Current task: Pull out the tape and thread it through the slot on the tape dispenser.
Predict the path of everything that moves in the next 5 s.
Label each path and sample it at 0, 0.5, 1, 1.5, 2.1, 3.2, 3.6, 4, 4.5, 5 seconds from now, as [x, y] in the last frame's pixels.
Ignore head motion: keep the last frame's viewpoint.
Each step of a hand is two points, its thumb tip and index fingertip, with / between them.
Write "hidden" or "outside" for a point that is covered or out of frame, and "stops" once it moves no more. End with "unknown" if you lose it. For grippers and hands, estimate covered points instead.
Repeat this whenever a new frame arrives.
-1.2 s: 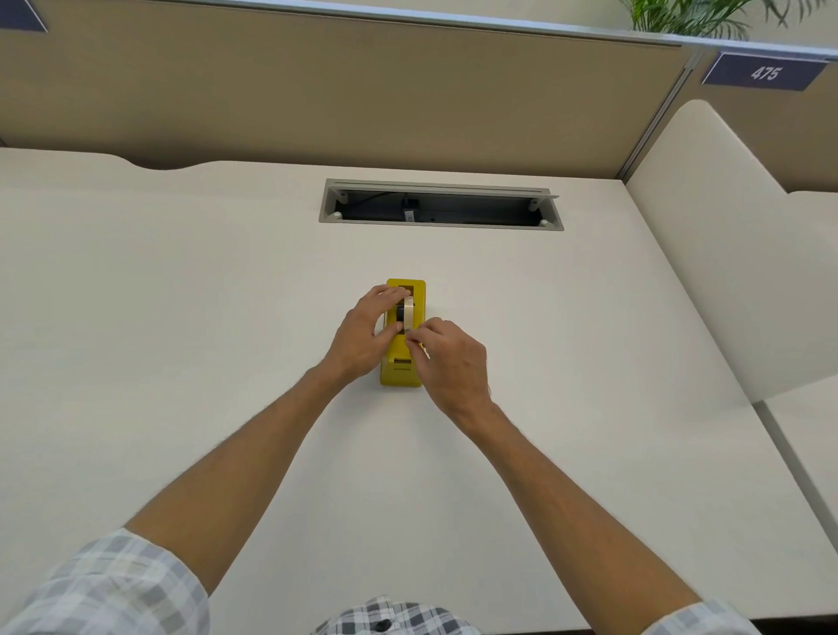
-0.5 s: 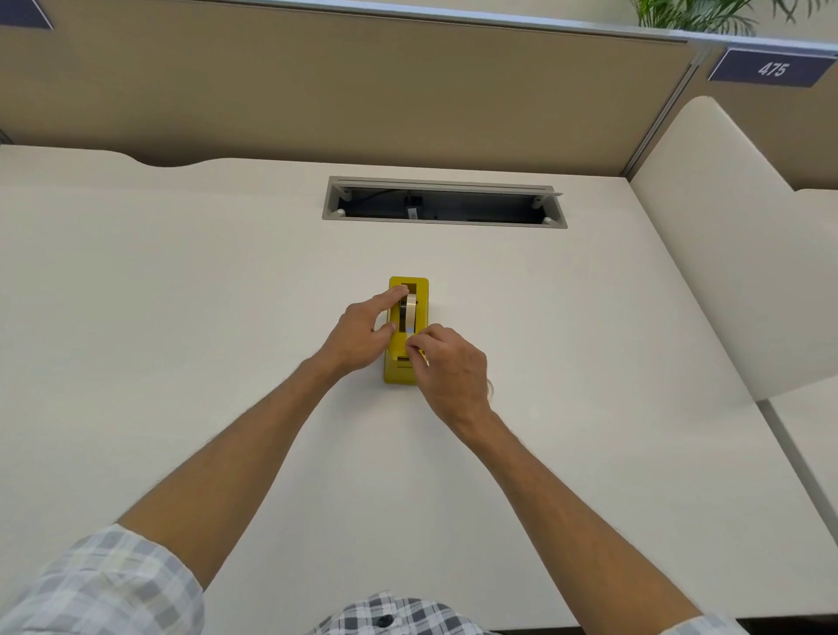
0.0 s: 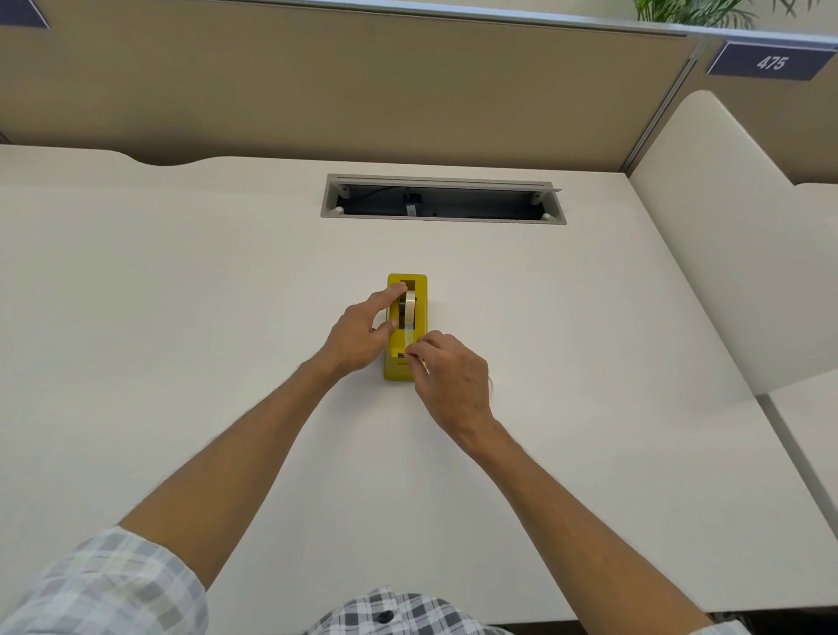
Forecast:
left hand: [393, 319]/[404, 283] [395, 320]/[395, 285] [396, 320]/[393, 288] [396, 321]/[393, 288] [386, 332]/[387, 314] [398, 361]/[396, 345] [402, 361]/[397, 344] stops
right hand: [414, 354]/[414, 359] [413, 362]/[415, 368] [410, 369]/[413, 371] [410, 371]/[413, 372] [411, 369]/[415, 373] [410, 376]/[411, 365] [412, 389]/[410, 365] [417, 385]/[416, 373] [414, 360]/[424, 345] [416, 366]/[423, 346]

